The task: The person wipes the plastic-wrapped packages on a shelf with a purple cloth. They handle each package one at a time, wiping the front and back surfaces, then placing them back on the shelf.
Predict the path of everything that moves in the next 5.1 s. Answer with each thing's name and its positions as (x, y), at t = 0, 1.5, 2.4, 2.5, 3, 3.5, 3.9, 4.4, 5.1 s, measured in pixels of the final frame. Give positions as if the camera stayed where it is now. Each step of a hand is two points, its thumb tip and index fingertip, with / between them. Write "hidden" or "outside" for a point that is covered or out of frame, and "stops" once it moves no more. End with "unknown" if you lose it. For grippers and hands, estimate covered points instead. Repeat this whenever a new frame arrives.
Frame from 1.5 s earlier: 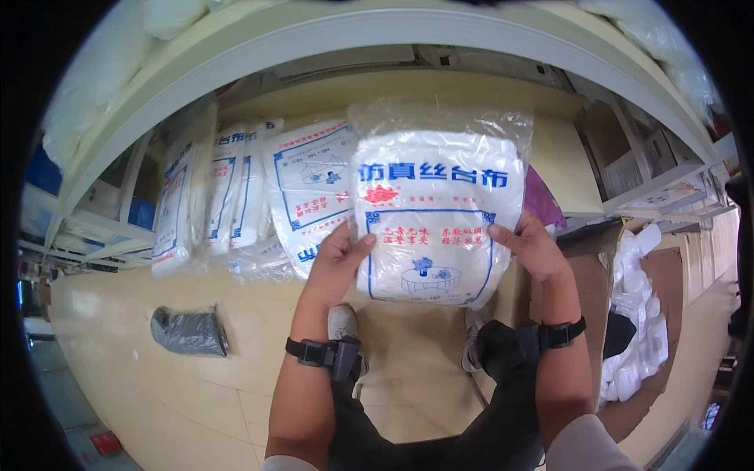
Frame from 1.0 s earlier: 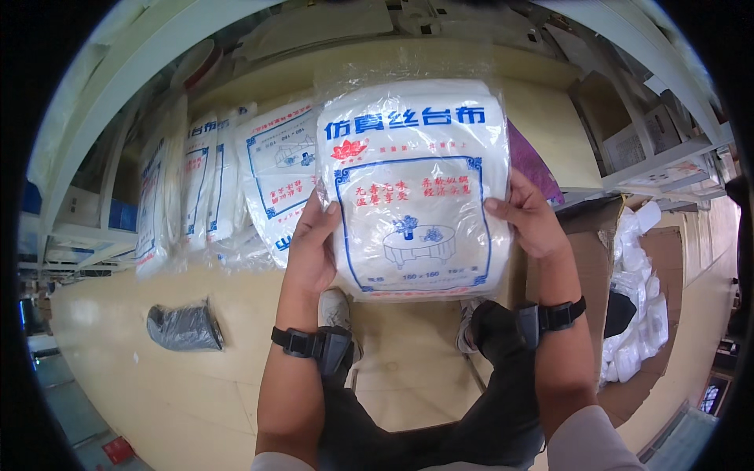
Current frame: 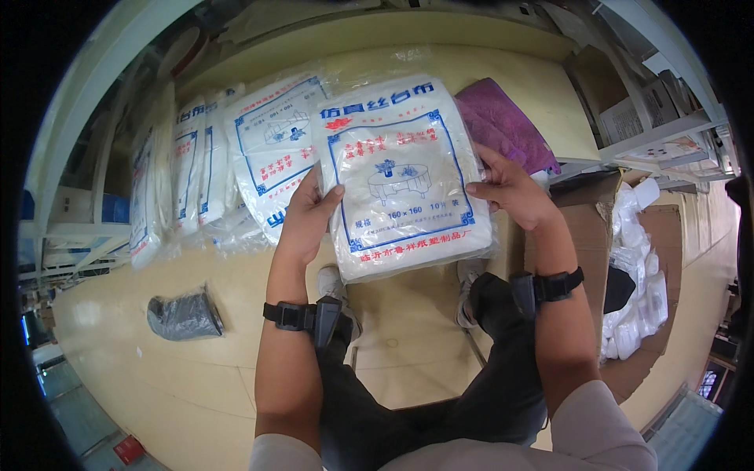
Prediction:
white tablecloth package with blue print: (401, 177) (354, 133) (371, 140) (385, 139) (408, 175) (426, 124) (417, 183) (381, 345) (403, 302)
purple cloth: (504, 127) (509, 135) (475, 135) (530, 132) (551, 146) stops
left hand: (343, 189)/(335, 161) (312, 185)/(308, 169) (337, 199)/(335, 182) (350, 204)/(345, 186) (349, 217)/(362, 208) (298, 195)/(334, 169) (328, 236)/(324, 202) (351, 340)/(358, 306) (365, 298)/(358, 265)
right hand: (468, 193)/(462, 147) (461, 162)/(466, 131) (432, 174)/(427, 152) (496, 148)/(504, 136) (479, 158)/(485, 159) (501, 135)/(503, 120) (601, 164)/(547, 138) (432, 333)/(416, 291) (427, 278)/(420, 263)

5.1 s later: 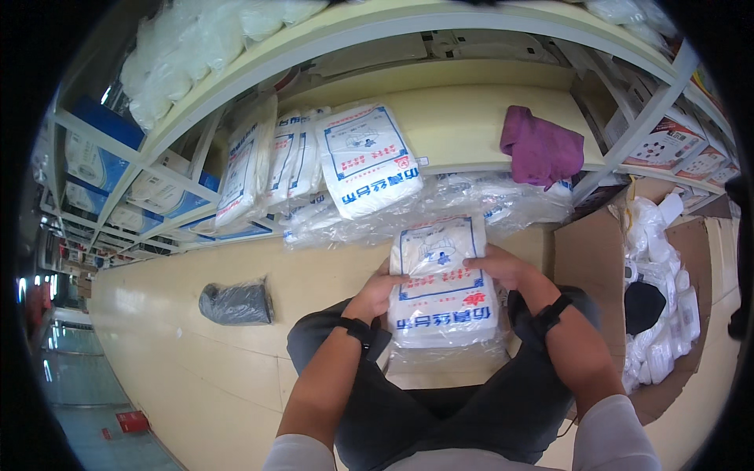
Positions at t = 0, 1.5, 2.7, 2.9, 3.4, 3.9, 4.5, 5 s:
white tablecloth package with blue print: (442, 283) (343, 232) (336, 193) stops
white tablecloth package with blue print: (368, 159) (368, 159) (382, 148) (388, 147) (391, 141) (386, 145) (399, 156) (439, 178)
purple cloth: (541, 147) (541, 147) (540, 138) (524, 148) (420, 160) (430, 124) (453, 138) (470, 141)
left hand: (410, 278)/(409, 254) (326, 228)/(324, 227) (374, 202)/(375, 203) (386, 199)/(385, 197) (413, 198)/(414, 193) (393, 189)/(398, 192) (406, 197)/(411, 200) (433, 213)/(435, 215)
right hand: (463, 260)/(459, 253) (436, 213)/(430, 205) (522, 162)/(532, 140) (518, 157)/(522, 138) (446, 183)/(442, 163) (451, 158)/(452, 143) (466, 156)/(464, 135) (462, 159)/(458, 142)

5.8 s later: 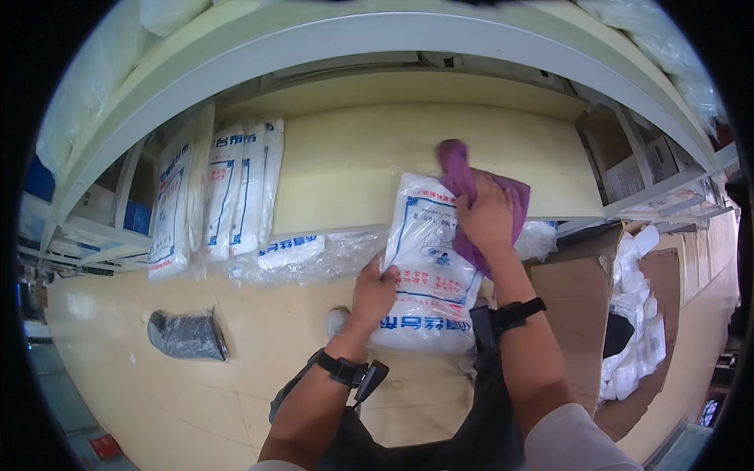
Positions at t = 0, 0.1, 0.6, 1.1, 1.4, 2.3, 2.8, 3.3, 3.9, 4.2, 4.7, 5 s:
white tablecloth package with blue print: (434, 261) (431, 260) (410, 213) (399, 195) (416, 197) (401, 176) (398, 172) (407, 178) (401, 164) (403, 180) (400, 177) (408, 182)
purple cloth: (483, 200) (498, 195) (509, 154) (413, 225) (464, 188) (448, 231) (411, 248) (419, 242) (479, 262) (526, 216) (412, 218) (488, 183)
left hand: (396, 269)/(394, 258) (391, 265)/(391, 254) (364, 235)/(366, 224) (352, 219)/(365, 210) (393, 241)/(388, 223) (370, 224)/(383, 220) (377, 235)/(382, 225) (409, 278)/(415, 247) (391, 229)/(404, 224) (393, 238)/(395, 235) (407, 260)/(407, 246) (407, 260)/(408, 251)
right hand: (466, 198)/(469, 176) (484, 195)/(489, 175) (510, 187)/(513, 149) (414, 245)/(392, 221) (464, 217)/(456, 184) (457, 248)/(445, 219) (437, 252)/(424, 229) (419, 253)/(429, 204) (485, 198)/(480, 192) (540, 179)/(548, 176) (410, 245)/(410, 215) (490, 201)/(500, 177)

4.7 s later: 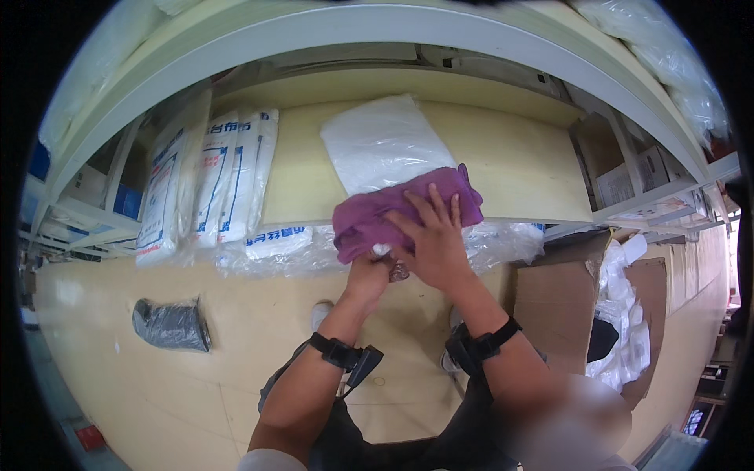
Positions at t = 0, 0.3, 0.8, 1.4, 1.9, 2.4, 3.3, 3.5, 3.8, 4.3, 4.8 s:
white tablecloth package with blue print: (392, 171) (400, 177) (399, 182) (403, 185) (406, 192) (421, 213) (431, 254) (425, 252) (424, 251) (396, 231) (394, 256)
purple cloth: (403, 212) (480, 182) (456, 185) (483, 186) (406, 214) (460, 175) (418, 201) (489, 180) (413, 207) (489, 198) (426, 261)
left hand: (395, 254)/(396, 241) (395, 254)/(396, 246) (376, 239)/(378, 239) (386, 240)/(387, 240) (407, 262)/(403, 265) (395, 245)/(389, 238) (389, 246)/(388, 257) (387, 247)/(386, 262) (384, 243)/(383, 254) (359, 230)/(368, 242) (342, 282)/(389, 274)
right hand: (399, 239)/(400, 209) (481, 200)/(492, 177) (451, 207)/(453, 181) (473, 202)/(486, 182) (389, 251)/(387, 223) (433, 203)/(447, 184) (412, 211)/(417, 189) (469, 183)/(481, 175) (402, 219)/(409, 198) (493, 215)/(509, 185) (399, 302)/(424, 251)

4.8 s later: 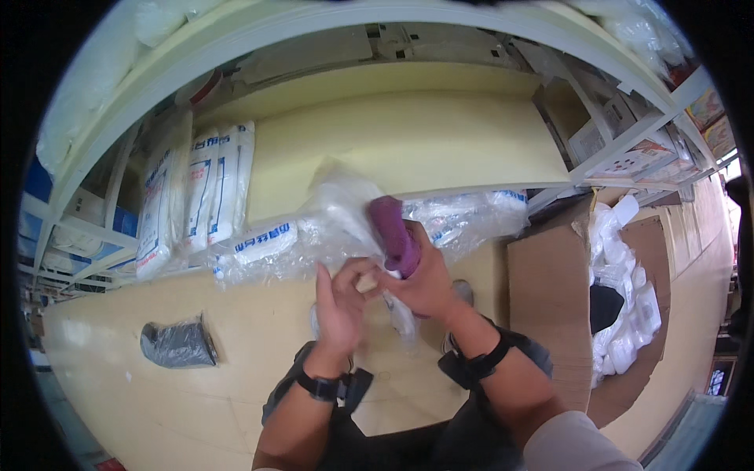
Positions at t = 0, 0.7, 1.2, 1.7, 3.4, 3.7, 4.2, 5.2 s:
white tablecloth package with blue print: (371, 241) (375, 302) (317, 245) (298, 247) (261, 232) stops
white tablecloth package with blue print: (155, 212) (155, 212) (155, 212) (155, 212) (338, 177) (347, 174) (377, 171) (372, 173)
purple cloth: (395, 235) (430, 266) (428, 222) (436, 176) (463, 174) (468, 187) (397, 202) (453, 201)
left hand: (316, 264)/(363, 253) (343, 292)/(343, 278) (277, 230)/(273, 222) (292, 246)/(286, 245) (366, 229)/(373, 233) (301, 217)/(320, 217) (351, 231)/(368, 230) (353, 228)/(357, 229)
right hand: (373, 278)/(392, 227) (416, 270)/(425, 248) (423, 240)/(434, 222) (427, 184)/(437, 170) (458, 165)/(464, 164) (485, 162)/(477, 162) (402, 219)/(394, 198) (457, 196)/(471, 175)

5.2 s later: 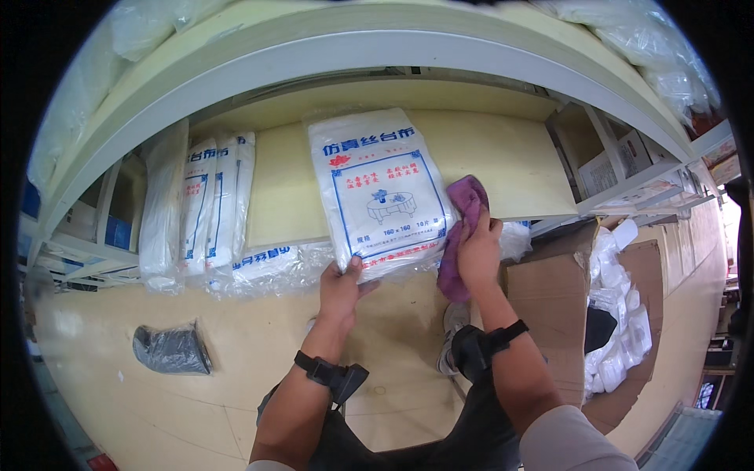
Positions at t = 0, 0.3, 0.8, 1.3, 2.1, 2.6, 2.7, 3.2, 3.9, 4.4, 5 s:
white tablecloth package with blue print: (379, 194) (375, 195) (378, 191) (392, 191) (389, 192) (393, 205) (390, 209) (390, 220) (381, 223) (396, 241) (388, 248)
purple cloth: (462, 230) (437, 221) (432, 228) (377, 274) (492, 225) (444, 238) (457, 238) (381, 225) (428, 211) (448, 208) (391, 214)
left hand: (359, 255)/(362, 254) (350, 253)/(353, 254) (346, 251)/(353, 251) (353, 245)/(365, 250) (371, 259)/(372, 267) (384, 270)/(384, 268) (387, 276)/(387, 273) (377, 258)/(378, 261) (363, 250)/(367, 250) (369, 265)/(370, 266) (361, 255)/(360, 251)
right hand: (466, 224)/(482, 204) (453, 235)/(452, 204) (449, 256)/(455, 216) (391, 293)/(380, 256) (491, 222)/(503, 198) (443, 220)/(445, 201) (462, 213)/(473, 198) (391, 244)/(384, 221) (432, 215)/(441, 188) (467, 209)/(463, 185) (410, 221)/(404, 197)

